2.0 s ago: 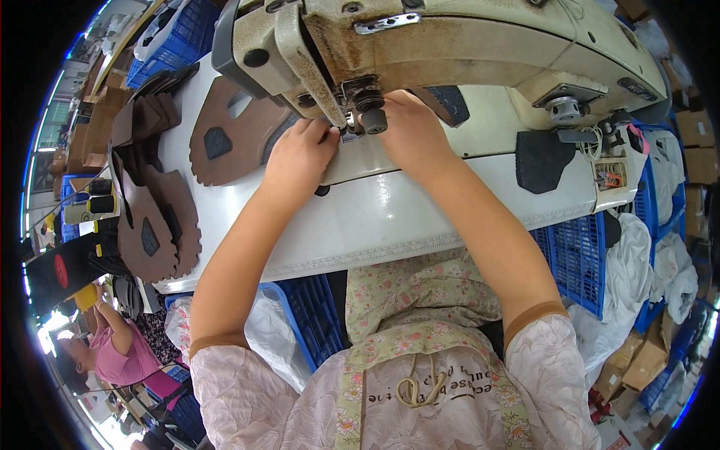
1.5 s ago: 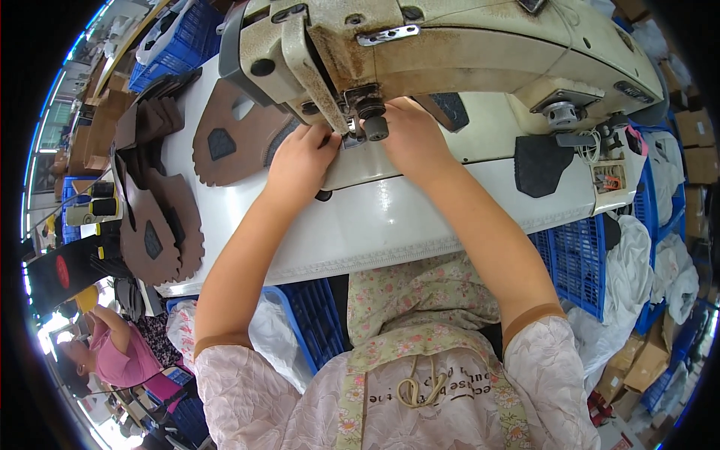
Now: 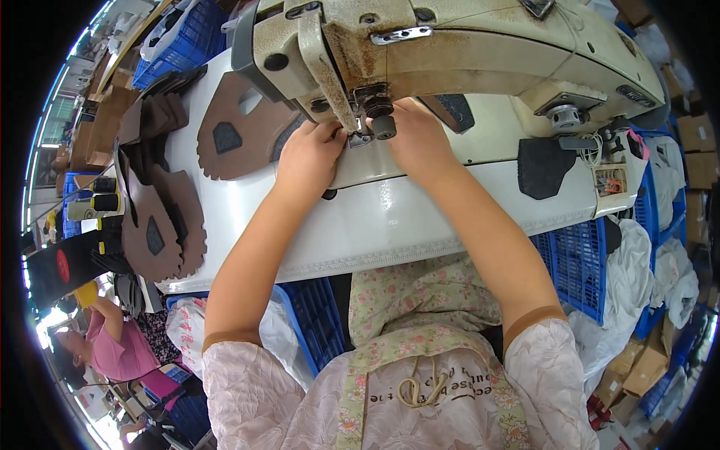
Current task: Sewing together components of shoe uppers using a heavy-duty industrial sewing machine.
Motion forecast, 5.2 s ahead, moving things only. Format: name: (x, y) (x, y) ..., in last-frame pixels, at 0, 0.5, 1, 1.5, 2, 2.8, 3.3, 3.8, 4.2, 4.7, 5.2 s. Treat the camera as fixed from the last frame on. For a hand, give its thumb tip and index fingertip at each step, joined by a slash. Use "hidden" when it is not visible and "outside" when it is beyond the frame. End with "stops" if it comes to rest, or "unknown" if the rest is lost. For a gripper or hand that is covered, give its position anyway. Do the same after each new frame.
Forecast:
brown and black shoe upper: (264, 121) (264, 120) (263, 131) (262, 133) (260, 133) (259, 132) (262, 129) (266, 126) (257, 131) (252, 140) (262, 132)
orange thread snips: (613, 184) (613, 184) (613, 184) (613, 184) (613, 184) (613, 184) (613, 184) (613, 184) (613, 184) (611, 180) (594, 202)
left hand: (339, 139)/(344, 134) (343, 132)/(341, 133) (322, 150)/(334, 137) (324, 145)/(337, 132) (323, 144)/(338, 131) (317, 149)/(337, 132) (324, 141)/(339, 128) (325, 143)/(341, 123) (316, 147)/(330, 127) (306, 142)/(322, 125) (319, 143)/(327, 122)
right hand: (380, 125)/(379, 120) (380, 127)/(381, 121) (379, 123)/(379, 121) (373, 125)/(374, 122) (369, 123)/(373, 122) (374, 126)/(374, 122) (375, 124)/(375, 117) (670, 136)/(664, 131) (651, 62)/(644, 81) (601, 180)/(601, 171) (594, 183)/(590, 171)

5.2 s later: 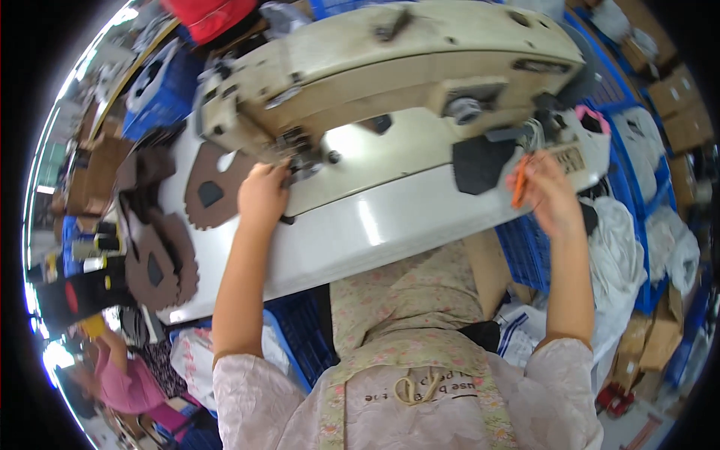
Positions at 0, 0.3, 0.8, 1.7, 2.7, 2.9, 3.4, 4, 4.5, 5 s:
brown and black shoe upper: (234, 178) (246, 177) (252, 170) (217, 175) (134, 175) (112, 235) (231, 387) (294, 388) (307, 380) (319, 378)
orange thread snips: (520, 182) (270, 224) (275, 219) (267, 181) (293, 301) (290, 349) (155, 390) (240, 363) (257, 356) (254, 350)
left hand: (282, 182)/(286, 163) (300, 189)/(297, 168) (305, 173)/(301, 162) (257, 179)/(253, 161) (92, 210)/(97, 207) (77, 278)/(81, 272) (175, 379)/(171, 370) (246, 379)/(235, 359) (264, 378)/(249, 364) (272, 378)/(271, 363)
right hand: (529, 166)/(526, 156) (262, 227)/(276, 160) (282, 210)/(276, 181) (278, 157)/(266, 169) (319, 292)/(302, 289) (321, 337)/(293, 320) (181, 375)/(163, 369) (257, 360)/(256, 346) (269, 356)/(269, 343) (269, 356)/(268, 341)

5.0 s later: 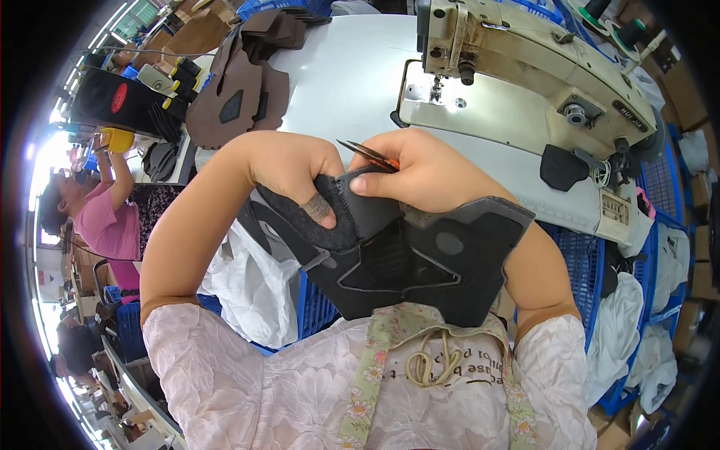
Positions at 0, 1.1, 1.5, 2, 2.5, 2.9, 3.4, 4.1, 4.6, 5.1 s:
brown and black shoe upper: (380, 250) (358, 208) (364, 193) (361, 205) (369, 199) (355, 203) (263, 149) (326, 168) (454, 225) (457, 199)
orange thread snips: (374, 156) (623, 186) (608, 206) (614, 208) stops
black pointed fabric piece: hidden hidden (635, 162) (635, 162) (636, 161) (636, 160) (501, 147) (342, 89) (464, 155) (506, 134)
left hand: (326, 229)/(330, 217) (297, 192)/(291, 181) (311, 183)/(309, 178) (297, 201)/(305, 196) (303, 193)/(316, 186) (292, 196)/(289, 189) (232, 183)/(215, 180) (389, 257)/(385, 202) (423, 164)/(424, 124) (429, 137)/(421, 111)
right hand: (358, 190)/(358, 183) (612, 186)/(614, 176) (605, 209)/(604, 201) (619, 145)/(631, 157) (619, 143)/(635, 158) (635, 147)/(645, 166) (507, 184)/(498, 167) (383, 131)/(363, 119) (478, 188)/(477, 194) (513, 169)/(513, 164)

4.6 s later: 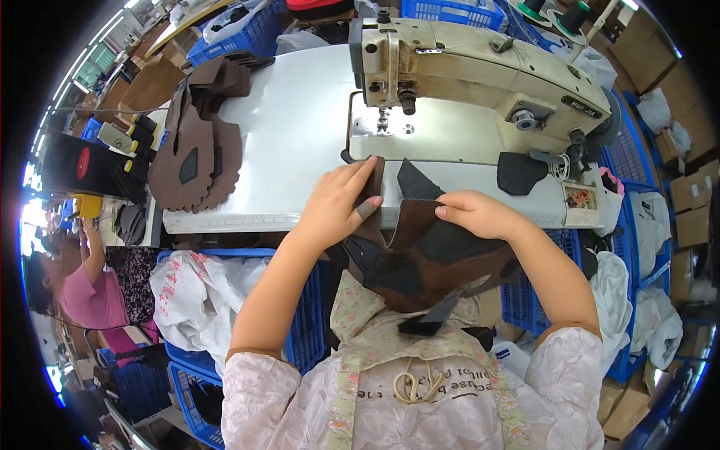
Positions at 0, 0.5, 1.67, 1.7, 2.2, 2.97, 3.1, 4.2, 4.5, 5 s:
brown and black shoe upper: (419, 253) (418, 226) (397, 229) (397, 229) (397, 229) (396, 224) (396, 223) (391, 218) stops
black pointed fabric piece: (417, 183) (456, 155) (400, 155) (400, 156) (398, 150) (397, 145) (397, 144) (397, 140) stops
left hand: (379, 200)/(374, 160) (383, 168)/(372, 143) unknown
right hand: (437, 213)/(438, 217) (469, 188)/(468, 182) (408, 181)/(405, 157) (408, 181)/(404, 157) (402, 184)/(403, 157) unknown

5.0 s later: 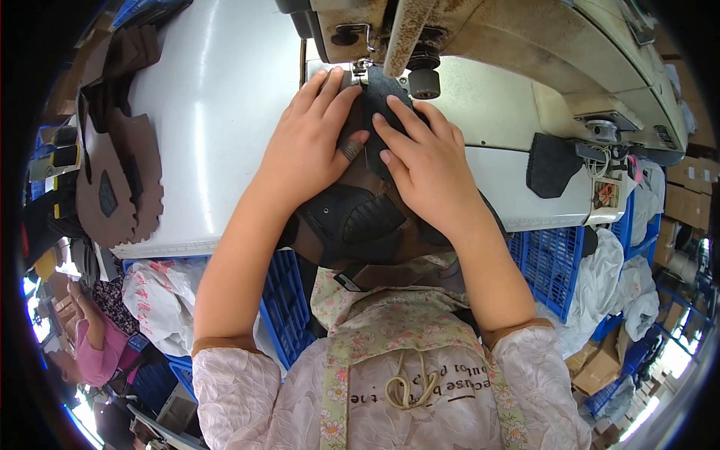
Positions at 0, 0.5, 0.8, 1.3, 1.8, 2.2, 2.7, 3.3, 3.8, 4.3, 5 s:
brown and black shoe upper: (377, 222) (378, 220) (378, 221) (379, 221) (380, 222) (379, 221) (379, 220) (377, 206) (377, 200) (379, 202) (382, 196)
left hand: (358, 132)/(356, 86) (356, 130)/(358, 88) (355, 130)/(356, 89) (354, 130)/(356, 88) (356, 128)/(353, 89) (359, 130)/(346, 97) (310, 253)/(336, 165) (292, 220)/(334, 166) (284, 207)/(334, 159) (274, 209)/(336, 178) (274, 213)/(335, 182)

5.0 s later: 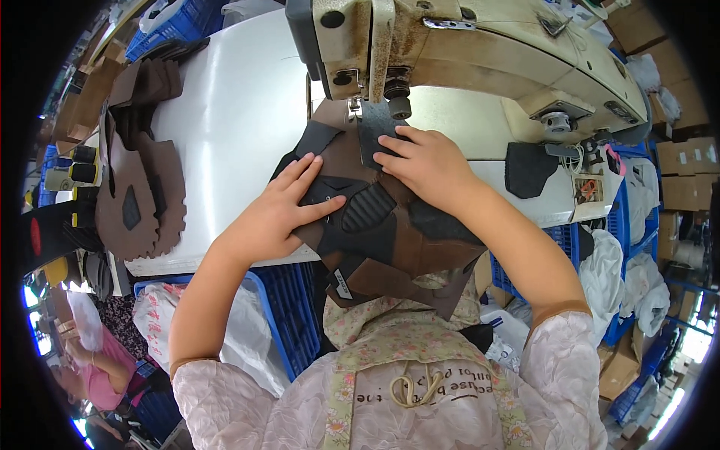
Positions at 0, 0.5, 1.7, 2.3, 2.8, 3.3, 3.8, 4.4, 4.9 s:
brown and black shoe upper: (380, 211) (380, 211) (380, 213) (379, 213) (380, 206) (380, 193) (380, 183) (381, 171) (379, 165)
black pointed fabric piece: (376, 130) (381, 132) (378, 134) (377, 134) (380, 126) (381, 115) (379, 107) (374, 104) (372, 102)
left hand: (288, 230)/(339, 201) (291, 231)/(340, 203) (289, 232)/(338, 207) (290, 230)/(338, 205) (292, 219)/(341, 194) (288, 203)/(339, 175) (285, 191)/(337, 161) (288, 169)/(335, 144) (289, 158)/(334, 134)
right hand: (393, 169)/(382, 155) (398, 180)/(380, 168) (390, 176)/(377, 166) (392, 172)/(383, 165) (395, 165)/(381, 155) (393, 148)/(377, 138) (385, 132)/(379, 124) (377, 114)/(385, 109) (375, 110)/(392, 110)

